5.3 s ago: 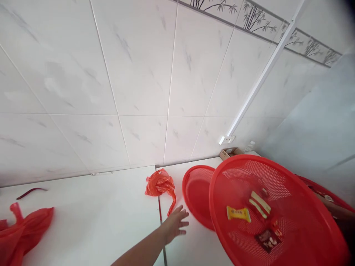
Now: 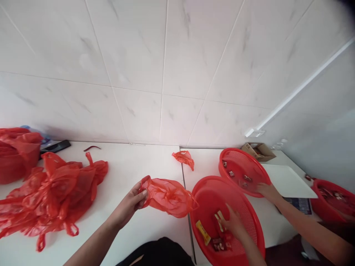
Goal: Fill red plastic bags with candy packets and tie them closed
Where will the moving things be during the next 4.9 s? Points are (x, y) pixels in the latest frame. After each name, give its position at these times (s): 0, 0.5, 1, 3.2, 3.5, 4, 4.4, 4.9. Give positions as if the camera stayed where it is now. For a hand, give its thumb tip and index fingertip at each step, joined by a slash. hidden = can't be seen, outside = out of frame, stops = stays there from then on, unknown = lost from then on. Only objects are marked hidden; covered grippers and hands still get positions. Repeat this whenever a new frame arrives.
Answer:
red plastic bag: (168, 197) (167, 191) (165, 190) (158, 185) (158, 185) (154, 185) (151, 174) (156, 182)
bunch of yellow and red candy packets: (215, 231) (209, 224) (208, 208) (155, 188) (155, 188) (155, 188) (149, 177) hidden
left hand: (148, 190)/(151, 181) (147, 191)/(151, 181) (145, 192)/(146, 178) (148, 191)/(147, 175) (148, 189)/(147, 174) (146, 188)/(146, 174) (137, 181)/(136, 168) (138, 167)/(143, 168)

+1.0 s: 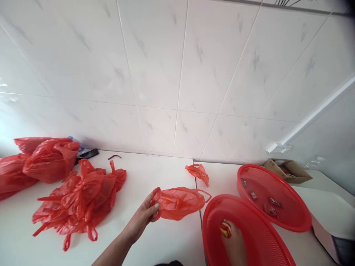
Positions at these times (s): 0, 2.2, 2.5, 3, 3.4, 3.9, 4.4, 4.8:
red plastic bag: (179, 203) (172, 197) (172, 197) (168, 197) (166, 185) (170, 193) (174, 215) (173, 208)
bunch of yellow and red candy packets: (226, 229) (168, 200) (168, 200) (168, 200) (164, 188) hidden hidden hidden
left hand: (160, 202)/(160, 189) (163, 202)/(161, 185) (163, 200)/(161, 185) (160, 199)/(161, 185) (153, 190)/(151, 178) (155, 177)/(159, 178) (170, 187)/(173, 185) (171, 200)/(175, 196)
right hand: (225, 233)/(223, 221) (226, 243)/(230, 245) (188, 204)/(190, 204) (182, 192)/(187, 186) (185, 170)/(185, 173) (198, 170)/(197, 176) (165, 193)/(166, 197) (173, 183)/(175, 194)

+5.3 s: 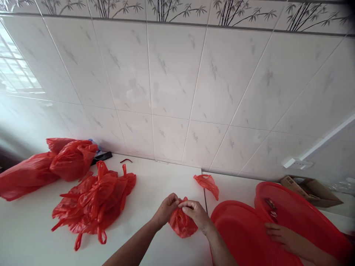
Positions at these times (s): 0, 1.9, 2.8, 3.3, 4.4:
red plastic bag: (183, 221) (173, 239) (164, 222) (90, 182) hidden
red plastic bag: (207, 185) (207, 185) (207, 185) (207, 185) (197, 160)
left hand: (180, 201)/(177, 205) (174, 246)/(176, 230) (155, 219)/(156, 219) (93, 178)/(88, 177) (150, 235)/(151, 206)
right hand: (184, 206)/(179, 210) (179, 244)/(177, 230) (180, 236)/(181, 221) (188, 232)/(189, 225) (200, 189)/(202, 181)

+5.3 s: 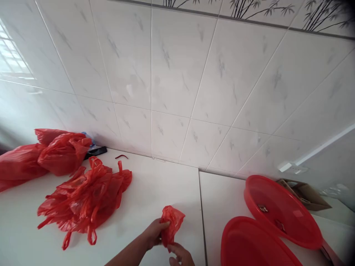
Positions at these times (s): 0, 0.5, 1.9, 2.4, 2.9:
red plastic bag: (172, 224) (170, 215) (172, 234) (179, 239) (178, 232)
left hand: (171, 217)/(170, 221) (159, 212)/(158, 208) (157, 216)/(155, 218) (167, 225)/(164, 228) (164, 208)/(161, 211)
right hand: (171, 257)/(168, 244) (190, 253)/(188, 244) (188, 232)/(188, 219) (172, 234)/(169, 233) (183, 228)/(180, 228)

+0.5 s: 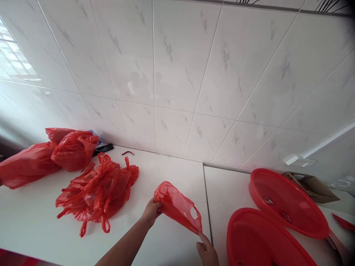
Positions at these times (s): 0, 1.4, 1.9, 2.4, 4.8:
red plastic bag: (177, 207) (180, 224) (187, 228) (186, 222) (188, 216)
left hand: (166, 204)/(166, 200) (165, 208)/(162, 210) (174, 216)/(172, 218) (171, 200)/(169, 203) (169, 207)/(167, 208)
right hand: (197, 242)/(195, 234) (195, 222)/(195, 211) (179, 224)/(176, 224) (189, 219)/(187, 219) unknown

